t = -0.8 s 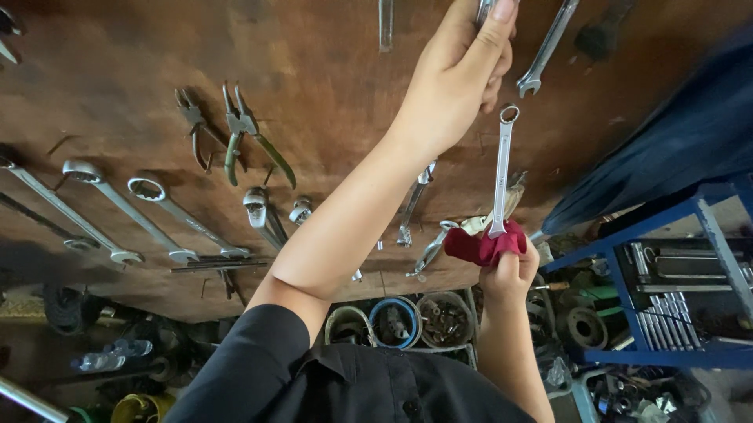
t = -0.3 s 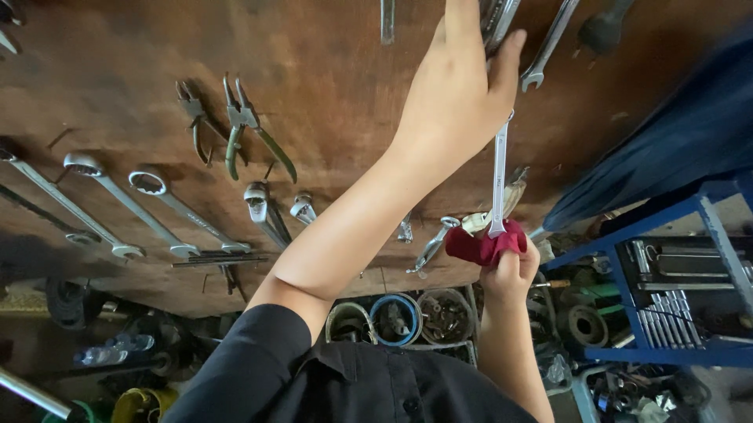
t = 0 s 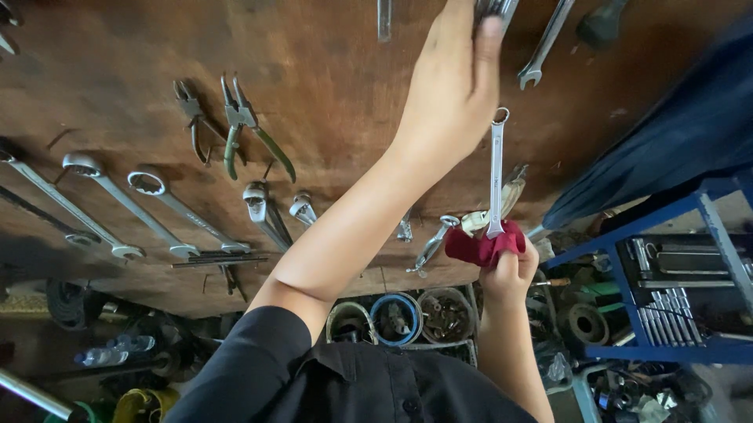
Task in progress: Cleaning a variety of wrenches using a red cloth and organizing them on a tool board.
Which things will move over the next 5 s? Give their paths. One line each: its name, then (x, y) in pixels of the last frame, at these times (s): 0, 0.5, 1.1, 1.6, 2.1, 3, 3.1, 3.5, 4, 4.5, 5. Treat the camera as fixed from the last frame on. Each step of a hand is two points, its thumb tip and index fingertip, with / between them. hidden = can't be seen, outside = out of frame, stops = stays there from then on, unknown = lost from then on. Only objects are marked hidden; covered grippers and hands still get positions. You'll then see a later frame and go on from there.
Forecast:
red cloth: (485, 243) (486, 245) (485, 245) (485, 243) (487, 244) (488, 191) (490, 194) (491, 202) (492, 210) (499, 205) (492, 164)
silver combination wrench: (497, 172) (498, 173) (497, 172) (494, 170) (498, 170) (529, 72) (536, 77) (566, 101) (570, 117) (572, 108) (517, 54)
bunch of silver wrenches: (497, 14) (489, 35) (493, 24) (501, 20) (528, 35) (436, 66) (440, 51) (457, 38) (468, 59) (461, 101) (415, 126)
silver combination wrench: hidden hidden hidden hidden (453, 36) (453, 36) (457, 37) (473, 43) (493, 50) (514, 58) (474, 114)
left hand: (499, 29)/outside (484, 37)/(474, 33) (491, 36)/(500, 38) (496, 37)/(514, 42) (510, 65)/(519, 82) (462, 112)/(457, 83) (478, 88)/(452, 53) (474, 54)/(436, 39) (484, 71)/(466, 62) (485, 126)/(469, 122) (457, 167)/(442, 166)
right hand: (506, 234)/(491, 242) (507, 235)/(492, 239) (506, 233)/(491, 241) (506, 233)/(494, 242) (511, 232)/(498, 237) (515, 180)/(503, 168) (519, 182)/(499, 179) (527, 194)/(502, 185) (529, 203)/(503, 197) (535, 198)/(515, 188) (507, 162)/(499, 144)

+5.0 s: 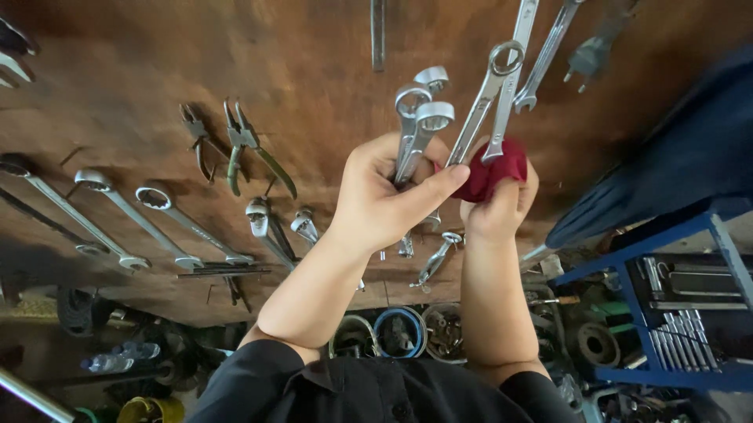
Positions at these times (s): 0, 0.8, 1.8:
red cloth: (492, 172) (489, 154) (585, 235)
silver combination wrench: (513, 68) (458, 42) (458, 42)
bunch of silver wrenches: (415, 135) (435, 131) (498, 54)
silver combination wrench: (473, 123) (484, 128) (589, 223)
left hand: (456, 175)/(442, 174) (472, 170)/(456, 170) (500, 70)/(499, 101)
right hand: (507, 170)/(499, 152) (477, 152)/(464, 157) (581, 225)/(582, 231)

